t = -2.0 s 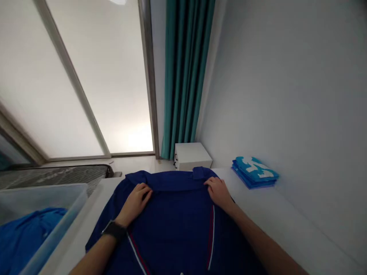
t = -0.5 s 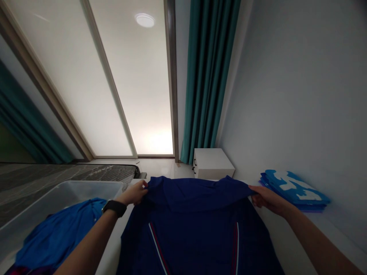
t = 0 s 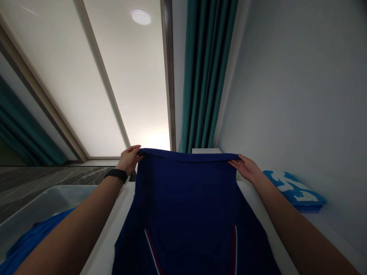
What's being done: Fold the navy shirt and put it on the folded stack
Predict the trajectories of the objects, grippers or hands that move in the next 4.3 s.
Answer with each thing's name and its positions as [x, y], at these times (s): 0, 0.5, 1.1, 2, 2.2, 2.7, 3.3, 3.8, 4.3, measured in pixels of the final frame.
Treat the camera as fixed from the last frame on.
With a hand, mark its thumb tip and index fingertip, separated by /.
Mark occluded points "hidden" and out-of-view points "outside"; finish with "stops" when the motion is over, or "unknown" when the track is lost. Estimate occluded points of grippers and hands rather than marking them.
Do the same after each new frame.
navy shirt with red and white stripes: [189, 225] [190, 228] [190, 231] [192, 238] [191, 241] [190, 242] stops
left hand: [141, 149]/[140, 148] [140, 161]/[138, 160] [135, 173]/[134, 170] [159, 170]/[159, 172] [165, 180]/[167, 183] [157, 185]/[164, 180] [149, 182]/[149, 181] [161, 188]/[165, 179] [162, 180]/[165, 181]
right hand: [237, 157]/[237, 156] [236, 164]/[236, 164] [241, 171]/[243, 168] [219, 178]/[220, 185] [192, 185]/[194, 188] [179, 188]/[177, 188] [188, 179]/[186, 178] [186, 182]/[184, 181] [204, 178]/[200, 178]

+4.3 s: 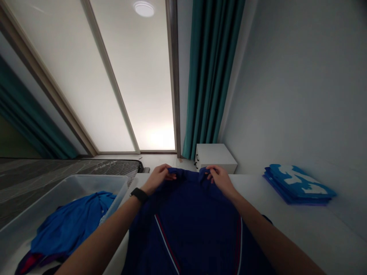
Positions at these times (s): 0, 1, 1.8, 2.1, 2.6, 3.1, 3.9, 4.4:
navy shirt with red and white stripes: [196, 228] [196, 216] [195, 216] [196, 216] [196, 219] [195, 225] stops
left hand: [170, 170]/[173, 172] [151, 152]/[149, 152] [147, 154]/[146, 153] [146, 154]/[146, 152] [150, 161]/[150, 160] unknown
right hand: [210, 169]/[206, 169] [240, 147]/[238, 144] [240, 151]/[238, 148] [236, 146]/[234, 142] [241, 160]/[239, 157] [248, 178]/[245, 176] [249, 184]/[245, 183] [250, 183]/[246, 182]

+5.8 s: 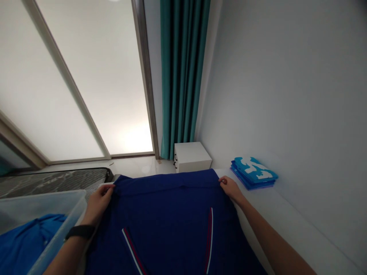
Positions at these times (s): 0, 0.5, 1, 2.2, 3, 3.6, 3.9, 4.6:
navy shirt with red and white stripes: [170, 228] [172, 232] [172, 231] [174, 232] [171, 220] [173, 216] [175, 217] [174, 220]
left hand: [115, 190]/[116, 189] [107, 196]/[109, 195] [104, 201]/[106, 199] [103, 203]/[108, 201] [102, 209]/[106, 200] [109, 211]/[110, 213] [103, 209]/[108, 209] [94, 225]/[102, 220]
right hand: [223, 184]/[220, 183] [227, 184]/[225, 184] [228, 186]/[226, 185] [123, 213]/[118, 210] [126, 192]/[124, 196] [124, 194]/[122, 194] [125, 194]/[122, 194] [115, 205]/[112, 209]

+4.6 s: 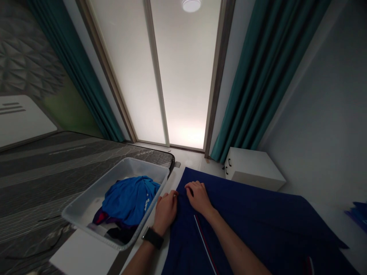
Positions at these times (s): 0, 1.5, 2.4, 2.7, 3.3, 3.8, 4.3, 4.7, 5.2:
navy shirt with red and white stripes: [247, 234] [240, 224] [246, 232] [246, 232] [245, 232] [245, 233] [244, 232] [244, 237] [244, 237]
left hand: [174, 196]/[178, 195] [173, 203]/[177, 198] [174, 202]/[176, 198] [173, 201]/[176, 197] [174, 201]/[177, 189] [174, 201]/[177, 190] [177, 201]/[181, 188] [177, 201]/[181, 189] [178, 196]/[181, 184]
right hand: [188, 187]/[185, 190] [188, 167]/[184, 166] [187, 183]/[186, 182] [187, 190]/[184, 187] [196, 194]/[192, 194] [200, 198]/[193, 196] [210, 196]/[200, 190] [213, 200]/[203, 191] [223, 203]/[217, 192]

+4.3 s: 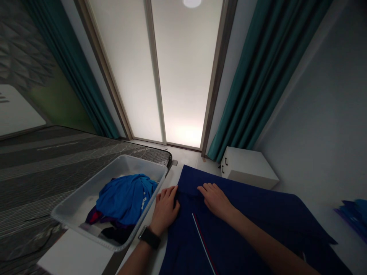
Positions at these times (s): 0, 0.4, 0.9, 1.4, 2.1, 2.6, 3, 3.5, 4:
navy shirt with red and white stripes: [241, 231] [241, 235] [241, 235] [241, 235] [241, 235] [244, 238] [242, 235] [246, 235] [250, 240]
left hand: [175, 200]/[179, 187] [175, 200]/[179, 188] [176, 195]/[179, 183] [183, 195]/[186, 183] [182, 195]/[182, 183] [184, 169]/[183, 164] [188, 163]/[185, 166] [186, 164]/[184, 162] [185, 177]/[183, 170]
right hand: [208, 195]/[198, 190] [211, 199]/[201, 190] [221, 202]/[216, 191] [226, 199]/[224, 186] [233, 202]/[232, 189] [235, 201]/[234, 187] unknown

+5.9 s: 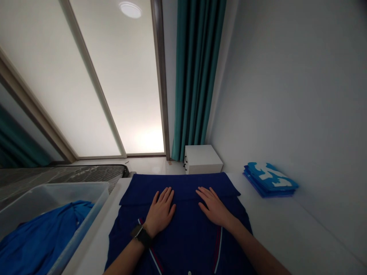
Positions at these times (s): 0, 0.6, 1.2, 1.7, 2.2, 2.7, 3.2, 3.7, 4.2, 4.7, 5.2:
navy shirt with red and white stripes: [181, 226] [181, 226] [183, 207] [183, 207] [183, 207] [183, 209] [184, 209] [183, 214] stops
left hand: [174, 205]/[176, 192] [223, 199]/[226, 192] [235, 194]/[235, 191] [225, 181]/[226, 183] [229, 184]/[230, 186] [232, 191]/[236, 194] [228, 184]/[231, 183] [220, 186]/[218, 177] [220, 186]/[217, 176] [218, 186]/[216, 176] [196, 186]/[194, 177]
right hand: [200, 204]/[195, 192] [240, 192]/[237, 187] [238, 189]/[236, 193] [236, 193]/[237, 195] [240, 194]/[237, 190] [239, 187]/[235, 193] [238, 188]/[240, 196] [241, 193]/[243, 194] [229, 185]/[222, 176] [220, 181]/[215, 174] [215, 182]/[215, 174]

